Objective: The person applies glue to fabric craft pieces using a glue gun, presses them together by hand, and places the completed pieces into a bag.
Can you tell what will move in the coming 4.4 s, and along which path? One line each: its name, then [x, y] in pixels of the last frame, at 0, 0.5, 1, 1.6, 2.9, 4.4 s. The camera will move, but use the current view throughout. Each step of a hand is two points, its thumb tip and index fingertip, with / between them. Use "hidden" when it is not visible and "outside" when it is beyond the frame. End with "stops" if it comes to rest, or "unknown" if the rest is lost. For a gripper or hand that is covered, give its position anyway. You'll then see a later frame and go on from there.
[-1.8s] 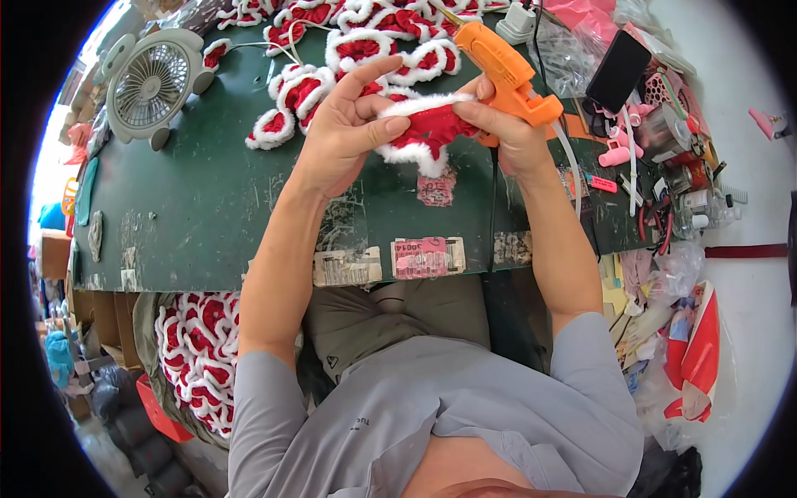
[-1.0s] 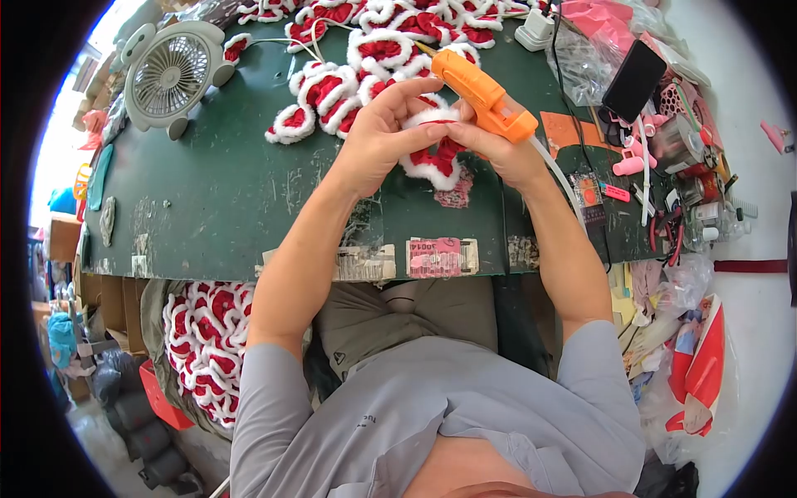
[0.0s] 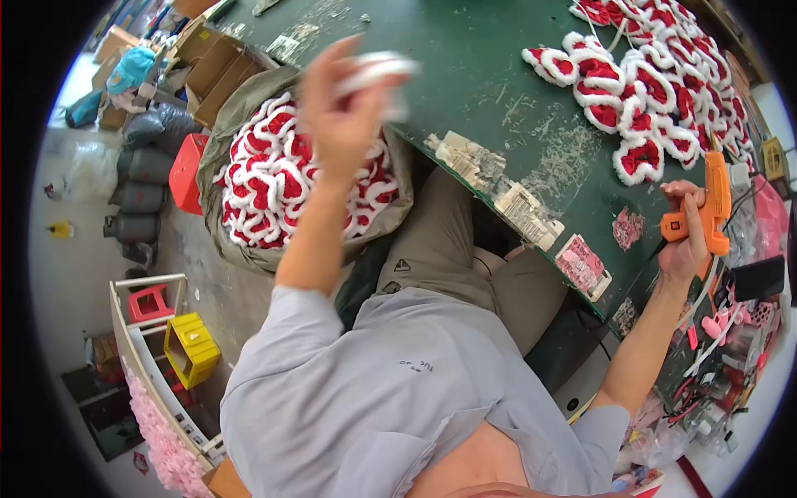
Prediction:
red fabric piece with white trim: [550, 65] [550, 65] [580, 37] [665, 168] [656, 174] [659, 176]
left hand: [380, 80]/[350, 42] [372, 73]/[370, 51] [590, 58]/[593, 41] [680, 195]/[673, 164] [685, 168]/[682, 162] [681, 170]/[686, 146]
right hand: [688, 200]/[691, 199] [687, 189]/[693, 190] [686, 184]/[694, 187] [697, 188]/[708, 195] [676, 185]/[692, 190] [692, 190]/[704, 195]

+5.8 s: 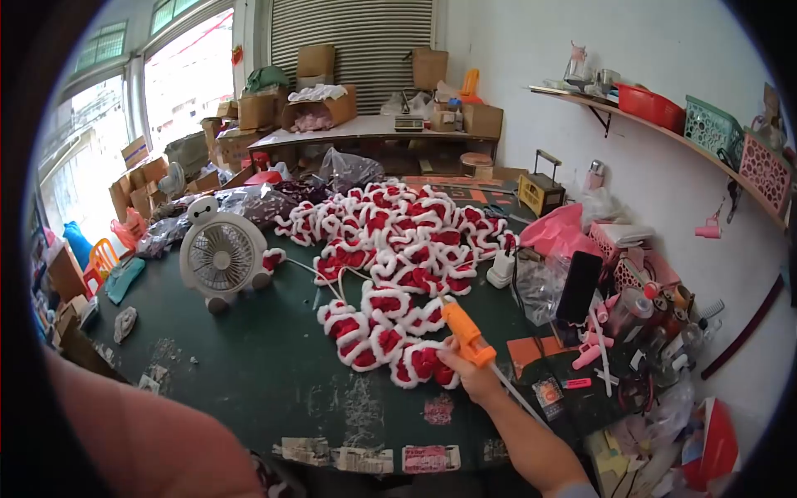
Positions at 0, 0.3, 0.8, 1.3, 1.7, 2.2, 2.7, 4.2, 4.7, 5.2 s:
orange glue gun: [467, 334] [475, 333] [480, 320] [465, 325] [460, 326] [461, 328] [458, 331] [466, 327] [457, 329] [463, 327]
red fabric piece with white trim: [431, 364] [430, 362] [426, 345] [427, 355] [412, 353] [411, 360] [415, 362] [418, 356] [412, 351] [413, 362]
left hand: outside [342, 336]/[327, 303] [412, 335]/[420, 326] [426, 348]/[422, 333] [406, 341]/[406, 330] [402, 348]/[407, 332] [417, 362]/[421, 340] [406, 353]/[406, 319] [403, 342]/[399, 334] [405, 347]/[410, 334]
right hand: [441, 359]/[455, 353] [445, 355]/[460, 348] [449, 344]/[464, 336] [439, 346]/[452, 340] [437, 352]/[448, 343] [438, 349]/[450, 347] [430, 355]/[443, 350] [439, 348]/[451, 343] [429, 353]/[443, 344] [436, 348]/[447, 344]

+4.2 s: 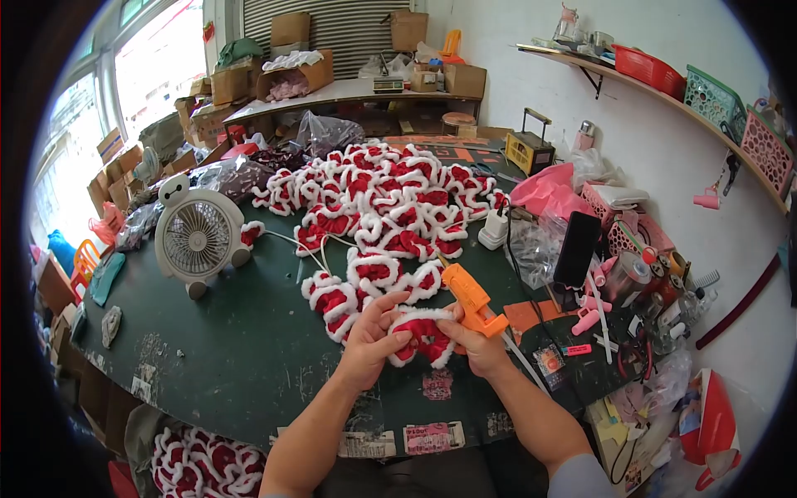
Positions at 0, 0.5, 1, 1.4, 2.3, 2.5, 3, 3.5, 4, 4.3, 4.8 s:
orange glue gun: [472, 300] [461, 302] [469, 300] [471, 300] [474, 298] [463, 304] [465, 306] [457, 309] [460, 307] [459, 308] [464, 320]
red fabric piece with white trim: [421, 337] [413, 331] [415, 344] [413, 342] [424, 338] [424, 346] [420, 345] [413, 347] [418, 348] [416, 347] [398, 342]
left hand: [408, 336]/[404, 295] [402, 322]/[396, 313] [405, 328]/[409, 313] [409, 338]/[414, 324] [416, 341]/[395, 300] [419, 339]/[408, 303] [406, 339]/[411, 325] [414, 340]/[416, 318] [409, 346]/[415, 332] [411, 339]/[415, 321] [399, 341]/[404, 320]
right hand: [444, 325]/[456, 319] [432, 331]/[447, 320] [441, 326]/[452, 320] [443, 325]/[454, 319] [445, 322]/[457, 315] [436, 331]/[448, 323] [437, 336]/[450, 325] [432, 339]/[443, 330] [433, 338]/[445, 329] [434, 336]/[446, 328] [449, 341]/[458, 341]

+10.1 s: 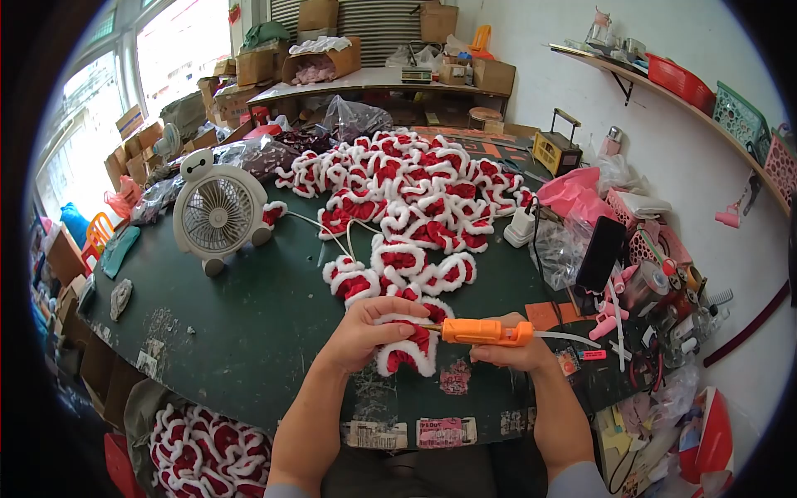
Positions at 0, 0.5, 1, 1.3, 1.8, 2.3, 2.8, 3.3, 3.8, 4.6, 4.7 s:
orange glue gun: [484, 331] [488, 331] [483, 308] [496, 303] [499, 303] [489, 307] [491, 302] [492, 311] [486, 309] [495, 296] [489, 294]
red fabric piece with white trim: [406, 345] [404, 346] [439, 343] [448, 339] [452, 355] [454, 345] [454, 343] [351, 385] hidden hidden hidden
left hand: [411, 332]/[424, 313] [409, 330]/[423, 313] [437, 328]/[439, 290] [434, 324]/[426, 284] [433, 332]/[443, 295] [449, 343]/[447, 298] [447, 338]/[438, 290] [347, 378]/[329, 341] [186, 420]/[178, 411] [429, 311]/[425, 296] [433, 304]/[421, 294]
right hand: [473, 355]/[467, 343] [479, 354]/[469, 341] [458, 339]/[474, 333] [464, 335]/[482, 328] [472, 342]/[488, 329] [463, 338]/[478, 327] [468, 337]/[477, 325] [467, 330]/[475, 328] [459, 334]/[471, 328] [463, 314]/[478, 308] [461, 315]/[480, 308]

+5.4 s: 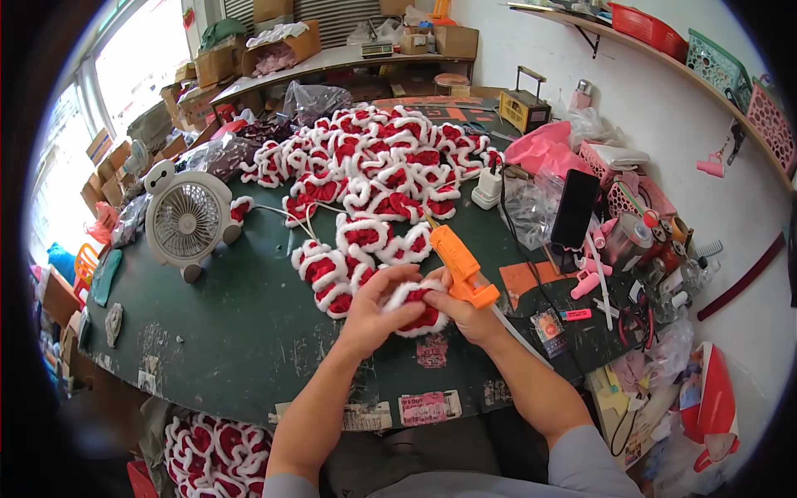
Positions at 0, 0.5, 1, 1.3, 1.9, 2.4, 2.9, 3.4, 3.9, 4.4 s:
orange glue gun: [461, 265] [465, 262] [456, 262] [467, 256] [456, 264] [465, 260] [465, 260] [455, 294] stops
red fabric piece with white trim: [417, 308] [416, 306] [425, 328] [428, 332] [418, 303] [421, 303] [411, 304] [392, 310] stops
left hand: [417, 306]/[410, 265] [413, 296]/[400, 258] [428, 320]/[400, 252] [432, 326]/[405, 255] [411, 290]/[387, 247] [404, 301]/[408, 281] [403, 304]/[405, 275] [385, 311]/[394, 282] stops
right hand: [430, 298]/[446, 286] [436, 294]/[452, 280] [427, 297]/[439, 282] [436, 281]/[451, 272] [433, 297]/[445, 284] [440, 292]/[450, 277] [443, 286]/[452, 281] [450, 318]/[440, 306] [443, 321]/[432, 303] [450, 318]/[444, 308]

